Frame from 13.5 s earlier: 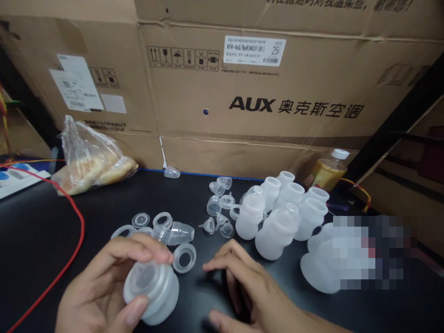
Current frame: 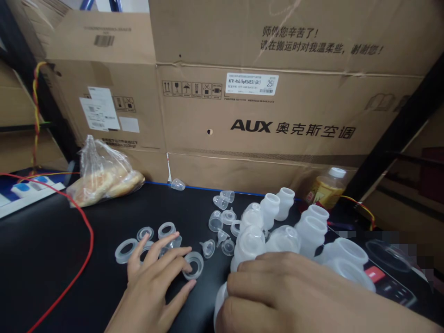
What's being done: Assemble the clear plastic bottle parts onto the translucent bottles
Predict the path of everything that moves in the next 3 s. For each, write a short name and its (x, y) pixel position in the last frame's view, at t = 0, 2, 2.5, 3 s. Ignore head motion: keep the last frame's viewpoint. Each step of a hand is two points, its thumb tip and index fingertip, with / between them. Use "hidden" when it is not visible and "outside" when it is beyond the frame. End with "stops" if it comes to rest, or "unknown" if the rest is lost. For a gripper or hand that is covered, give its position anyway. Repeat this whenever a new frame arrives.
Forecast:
translucent open bottle: (225, 309) (232, 305) (222, 313) (218, 324)
clear plastic collar ring: (192, 265) (243, 279) (215, 293) (218, 301)
right hand: (214, 329)/(219, 325) (244, 304)/(234, 285) outside/(214, 291) outside/(208, 290)

